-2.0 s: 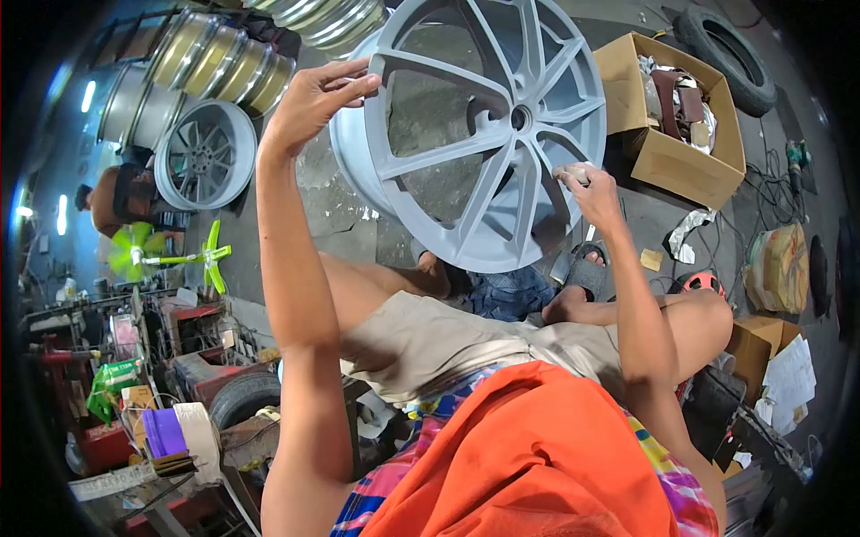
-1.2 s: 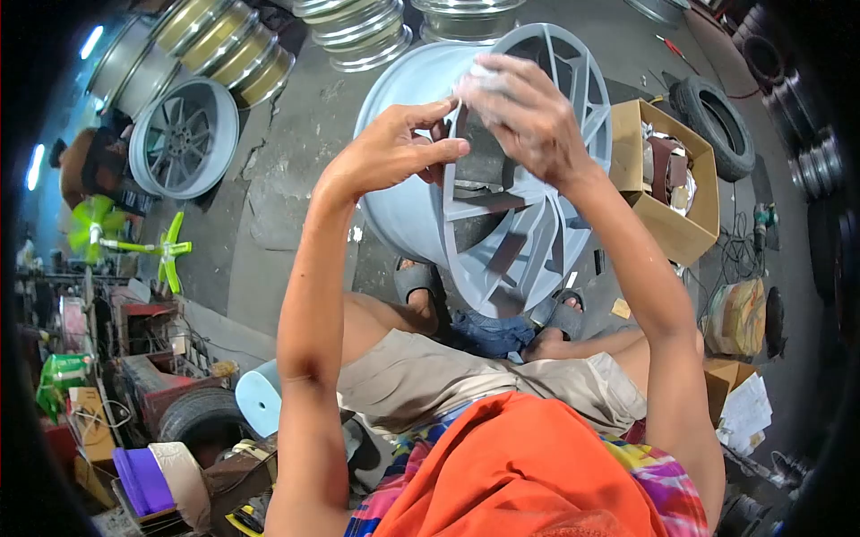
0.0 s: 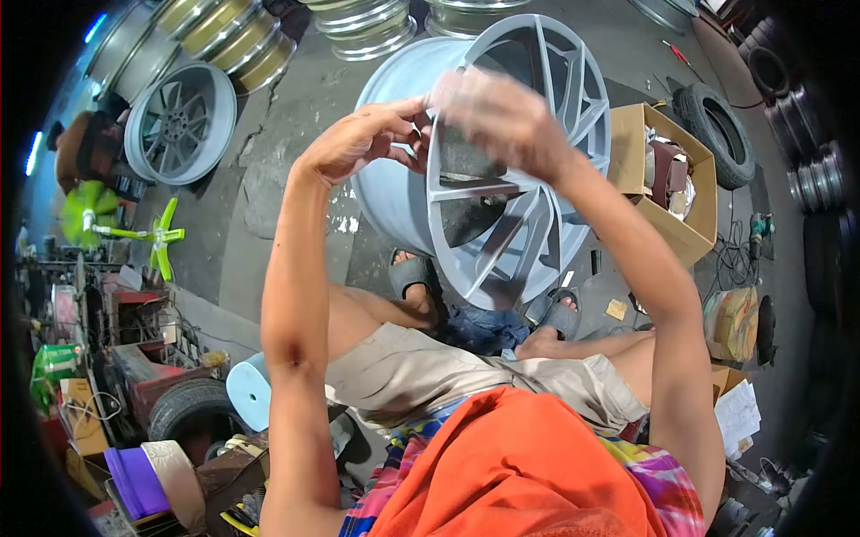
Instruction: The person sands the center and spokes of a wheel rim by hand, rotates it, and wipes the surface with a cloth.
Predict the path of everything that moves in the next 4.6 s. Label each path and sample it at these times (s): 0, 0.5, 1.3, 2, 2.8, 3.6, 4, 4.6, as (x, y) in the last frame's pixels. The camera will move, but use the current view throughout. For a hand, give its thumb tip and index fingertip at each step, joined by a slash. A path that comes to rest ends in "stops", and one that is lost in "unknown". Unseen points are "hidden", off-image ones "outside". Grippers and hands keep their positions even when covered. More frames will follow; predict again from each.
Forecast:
light gray spoked wheel rim: (486, 168) (495, 153) (498, 147) (499, 137) (495, 150) (513, 144) (515, 137) (519, 146)
folded whitish sandpaper piece: (449, 89) (533, 11) (520, 14) (491, 13) (602, 188) (570, 197) (555, 178) (581, 236)
left hand: (408, 126)/(442, 102) (442, 118)/(443, 91) (445, 126)/(447, 87) (446, 85)/(439, 64) (422, 43)/(426, 34) (482, 8)/(487, 7) (514, 17)/(520, 9) (538, 34)/(538, 19)
right hand: (471, 124)/(443, 105) (535, 16)/(529, 10) (519, 28)/(512, 18) (495, 28)/(488, 17) (595, 182)/(596, 180) (563, 223)/(566, 204) (558, 205)/(550, 189) (575, 255)/(576, 237)

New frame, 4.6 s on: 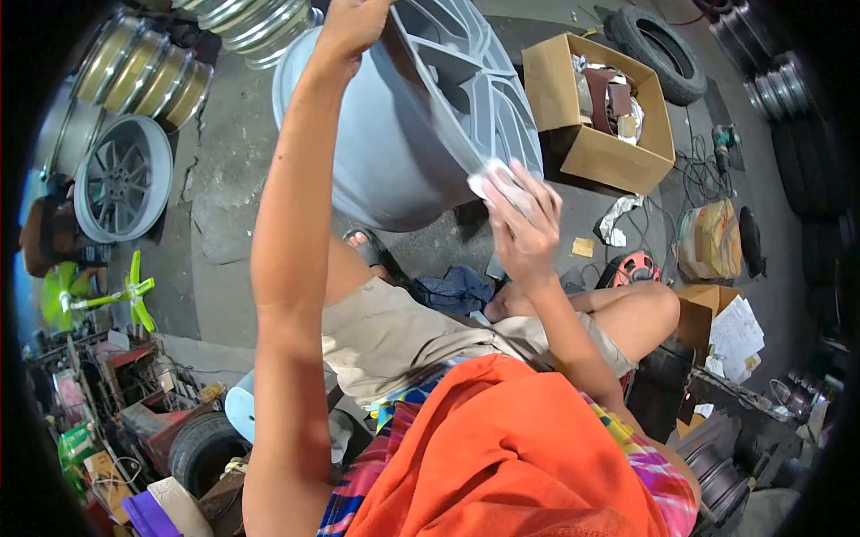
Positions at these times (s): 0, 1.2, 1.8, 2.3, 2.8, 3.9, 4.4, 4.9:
light gray spoked wheel rim: (410, 107) (446, 95) (394, 112) (396, 135) (410, 155) (409, 159) stops
folded whitish sandpaper piece: (494, 183) (524, 228) (522, 213) (542, 210) (549, 216) (469, 249) (503, 222) (483, 232)
left hand: outside (470, 149)/(433, 132) (380, 101)/(337, 108) (450, 214)/(434, 204) (456, 251)/(447, 237) (367, 186)/(352, 177) (363, 145)/(363, 180) (380, 151)/(357, 183)
right hand: (494, 204)/(488, 185) (526, 224)/(521, 231) (535, 214)/(518, 211) (546, 216)/(536, 215) (560, 220)/(546, 231) (472, 257)/(472, 240) (503, 241)/(497, 219) (486, 251)/(477, 231)

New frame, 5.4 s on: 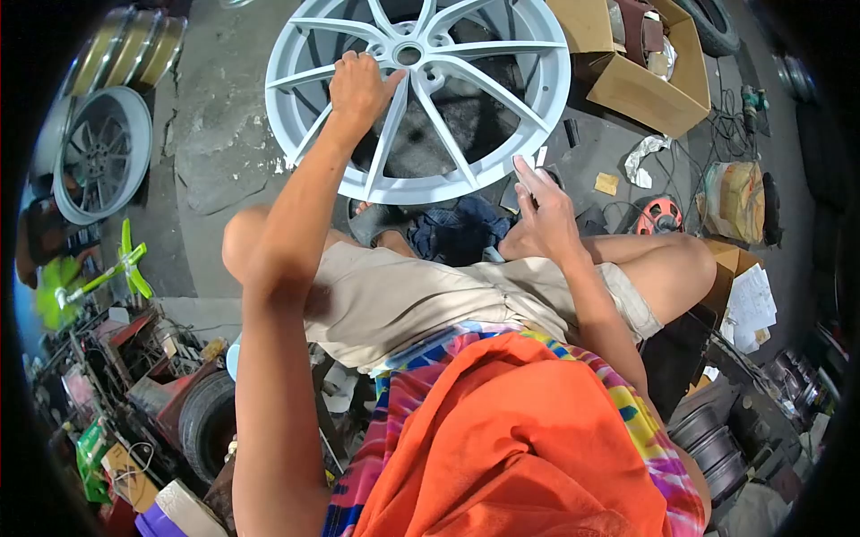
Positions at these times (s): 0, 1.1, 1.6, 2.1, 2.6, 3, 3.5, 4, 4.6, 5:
folded whitish sandpaper piece: (535, 175) (452, 115) (444, 107) (441, 111) (452, 88) (450, 93) (451, 88) (441, 114) (441, 101) (439, 103)
left hand: (405, 71)/(369, 65) (390, 61)/(388, 48) (384, 52)/(365, 48) (382, 51)/(360, 53) stops
right hand: (521, 188)/(518, 159) (448, 120)/(441, 130) (440, 112)/(436, 121) (437, 109)/(435, 119) (445, 84)/(437, 90) (448, 89)/(439, 97) (448, 74)/(437, 79) (439, 97)/(426, 112) (435, 98)/(429, 112) (436, 96)/(415, 111)

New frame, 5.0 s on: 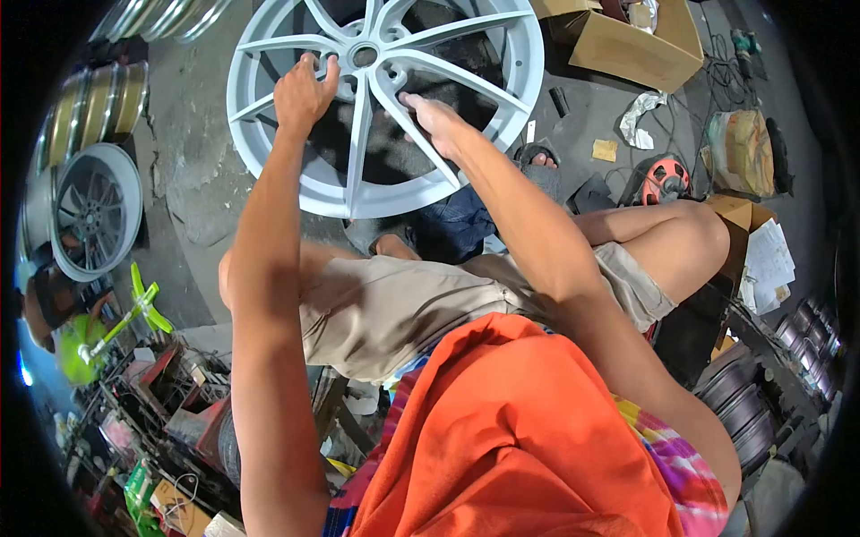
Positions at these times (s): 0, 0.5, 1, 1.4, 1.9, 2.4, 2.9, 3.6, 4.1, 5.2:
folded whitish sandpaper piece: (407, 99) (434, 119) (438, 127) (437, 131) (432, 132) (445, 145) (471, 131) (446, 144) (417, 110) (397, 84)
right hand: (402, 93)/(384, 112) (417, 120)/(421, 141) (426, 131)/(452, 139) (417, 148)/(416, 136) (416, 144)/(413, 132) (438, 158)/(431, 149) (465, 142)/(473, 133) (441, 145)/(440, 141) (419, 112)/(409, 103) (395, 87)/(392, 82)

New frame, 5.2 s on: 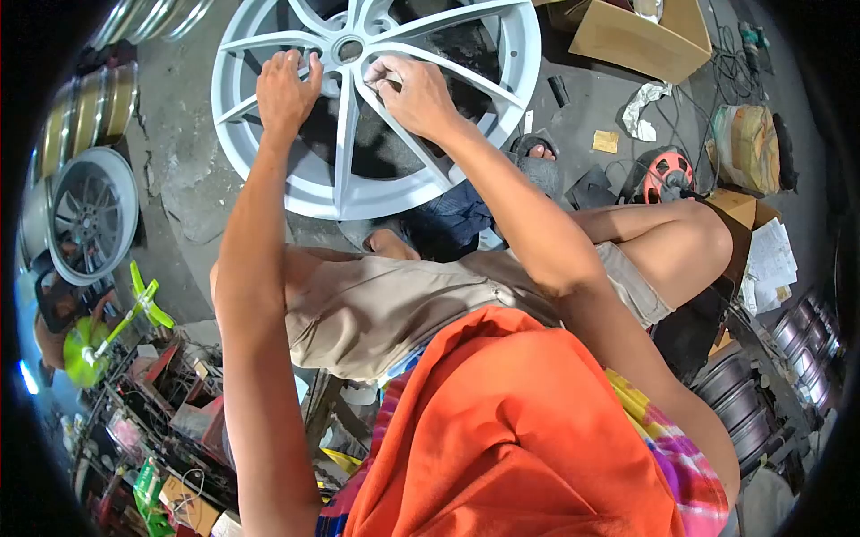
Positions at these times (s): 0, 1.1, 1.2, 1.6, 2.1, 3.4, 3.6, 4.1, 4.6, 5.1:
light gray spoked wheel rim: (372, 79) (372, 76) (372, 76) (370, 77) (338, 82) (370, 84) (373, 82) (375, 80) (366, 77) (353, 85)
folded whitish sandpaper piece: (383, 81) (500, 152) (519, 147) (514, 151) (446, 162) (447, 152) (452, 166) (441, 156) (409, 109) (379, 60)
left hand: (318, 57)/(300, 65) (318, 59)/(303, 64) (321, 64)/(315, 58) (399, 150)/(408, 134) (342, 119)/(350, 93) (350, 118)/(356, 95) (359, 123)/(377, 93) (357, 128)/(387, 99) (280, 95)/(290, 72) (304, 136)/(291, 141)
right hand: (380, 84)/(377, 78) (484, 172)/(480, 156) (505, 157)/(510, 139) (500, 158)/(504, 139) (430, 170)/(452, 174) (432, 164)/(445, 164) (441, 179)/(453, 181) (431, 169)/(441, 168) (392, 124)/(403, 125) (379, 47)/(390, 61)

